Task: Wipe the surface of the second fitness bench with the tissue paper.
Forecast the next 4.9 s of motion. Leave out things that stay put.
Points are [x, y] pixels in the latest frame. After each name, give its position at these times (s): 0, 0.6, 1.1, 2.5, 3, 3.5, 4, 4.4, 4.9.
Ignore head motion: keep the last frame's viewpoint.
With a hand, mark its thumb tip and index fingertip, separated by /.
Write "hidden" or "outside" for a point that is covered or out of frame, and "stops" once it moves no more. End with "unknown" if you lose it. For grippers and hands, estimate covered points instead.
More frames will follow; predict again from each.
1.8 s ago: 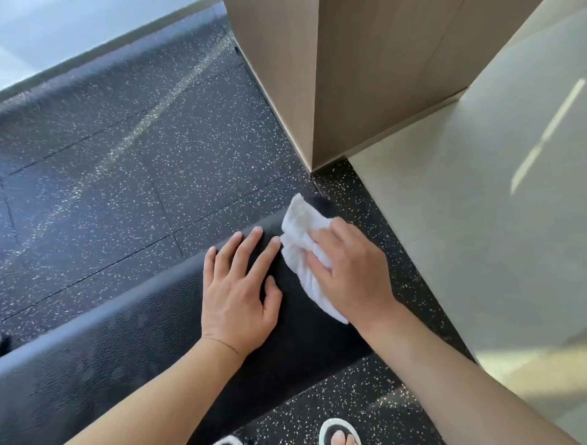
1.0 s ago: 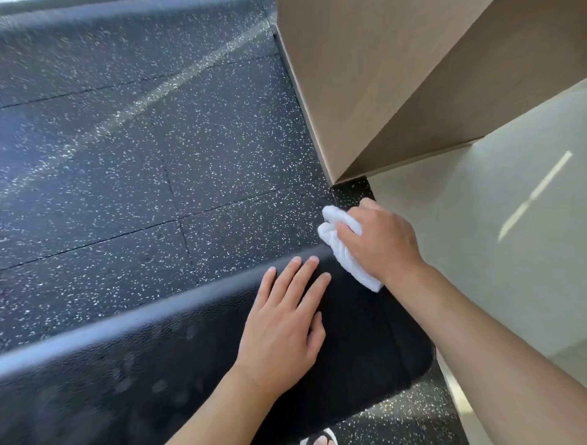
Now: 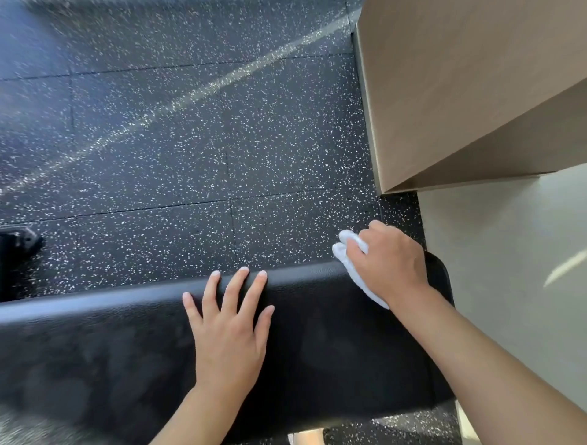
white tissue paper: [351, 267] [122, 300] outside [335, 365] [403, 387] [347, 415] [351, 433] [391, 419] [333, 434]
left hand: [266, 307]/[258, 276] [80, 353]/[81, 318] outside [246, 385]/[267, 363] [354, 379]/[385, 353] [352, 377]/[384, 353] stops
right hand: [356, 239]/[367, 259] [130, 270]/[141, 290] outside [343, 377]/[349, 374] [404, 399]/[407, 397] [345, 423]/[344, 429] [350, 444]/outside [393, 431]/[387, 434] [335, 440]/outside

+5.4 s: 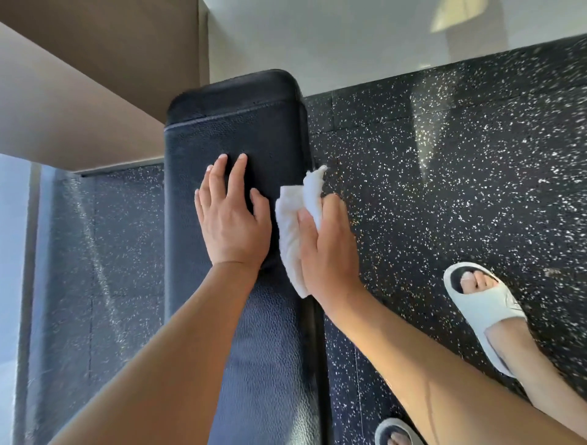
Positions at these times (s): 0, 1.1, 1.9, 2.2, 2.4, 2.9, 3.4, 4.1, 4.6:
white tissue paper: [295, 218] outside outside [307, 419] [302, 380] [299, 359] [240, 175] [158, 126] [239, 94]
left hand: [252, 194]/[241, 161] [266, 440]/[259, 392] [267, 440]/[258, 393] [268, 437]/[258, 391] [266, 438]/[258, 390] [247, 240]/[228, 205] [240, 231]/[224, 197] [246, 232]/[227, 191] [205, 163]/[186, 144]
right hand: [308, 213]/[314, 221] outside outside [331, 428]/[325, 405] [306, 375]/[322, 354] [297, 353]/[318, 343] [262, 195]/[260, 172] [166, 121]/[162, 106] [246, 86]/[259, 86]

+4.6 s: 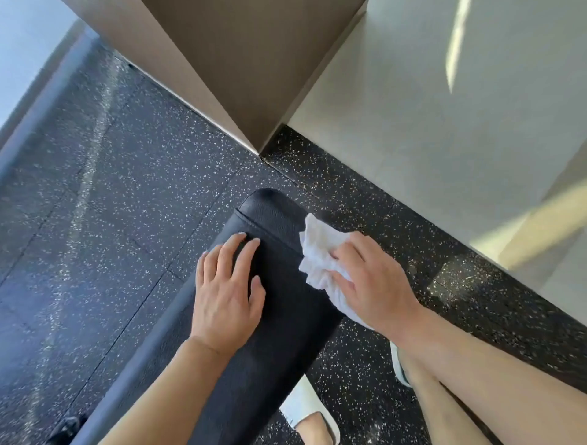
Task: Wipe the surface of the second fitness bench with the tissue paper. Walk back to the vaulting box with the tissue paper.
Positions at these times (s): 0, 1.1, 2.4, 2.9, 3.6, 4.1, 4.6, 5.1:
white tissue paper: [323, 259] [352, 251] [342, 292] hidden hidden hidden hidden hidden
left hand: [253, 277]/[249, 242] [273, 257]/[257, 227] [211, 336]/[189, 283] unknown
right hand: [333, 268]/[343, 263] [357, 243]/[375, 251] [337, 270]/[353, 252] unknown

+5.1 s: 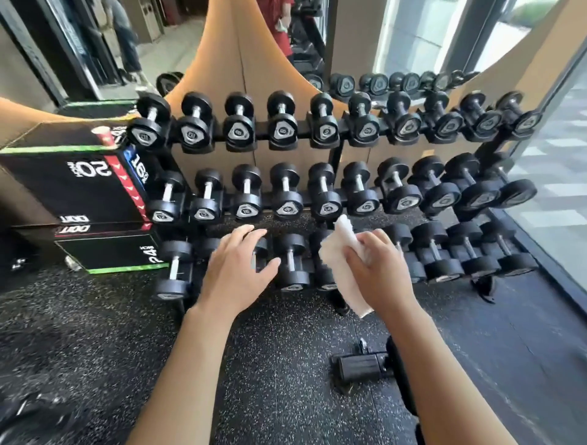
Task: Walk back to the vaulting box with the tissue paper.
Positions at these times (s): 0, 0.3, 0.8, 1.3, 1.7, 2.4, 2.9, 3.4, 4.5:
white tissue paper: [339, 261] [278, 236] [246, 196] [236, 180] [183, 181] [91, 173] [106, 154] [86, 143] [14, 128]
left hand: [276, 256]/[263, 229] [216, 245]/[203, 223] [191, 209]/[176, 196] [183, 193]/[168, 180] [126, 192]/[112, 179] [28, 185]/[15, 175] [47, 158]/[37, 148] [23, 143]/[13, 134] outside
right hand: [347, 247]/[354, 252] [283, 225]/[290, 229] [249, 184]/[255, 186] [237, 169]/[241, 172] [184, 169]/[189, 170] [90, 162]/[100, 163] [106, 145]/[112, 146] [85, 134]/[92, 136] [13, 120]/[20, 122]

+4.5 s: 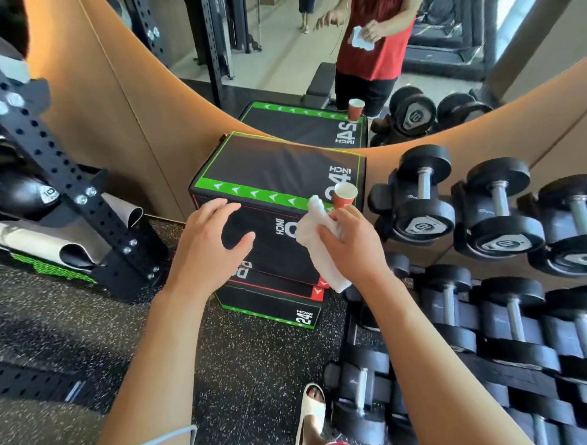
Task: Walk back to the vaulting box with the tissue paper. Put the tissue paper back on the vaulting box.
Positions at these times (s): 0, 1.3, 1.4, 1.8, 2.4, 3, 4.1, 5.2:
white tissue paper: [317, 240] [249, 160] [247, 158] [254, 148] [262, 161] [264, 170] [262, 170] [241, 156]
left hand: [248, 232]/[237, 205] [207, 147]/[207, 131] [205, 146]/[204, 131] [218, 140]/[216, 125] [235, 147]/[235, 136] [250, 165]/[256, 160] [242, 173]/[240, 169] [237, 165]/[243, 154]
right hand: [322, 226]/[327, 228] [253, 151]/[256, 155] [251, 150]/[253, 153] [258, 140]/[261, 141] [265, 156]/[268, 160] [272, 171]/[278, 171] [281, 168]/[279, 166] [248, 164]/[251, 153]

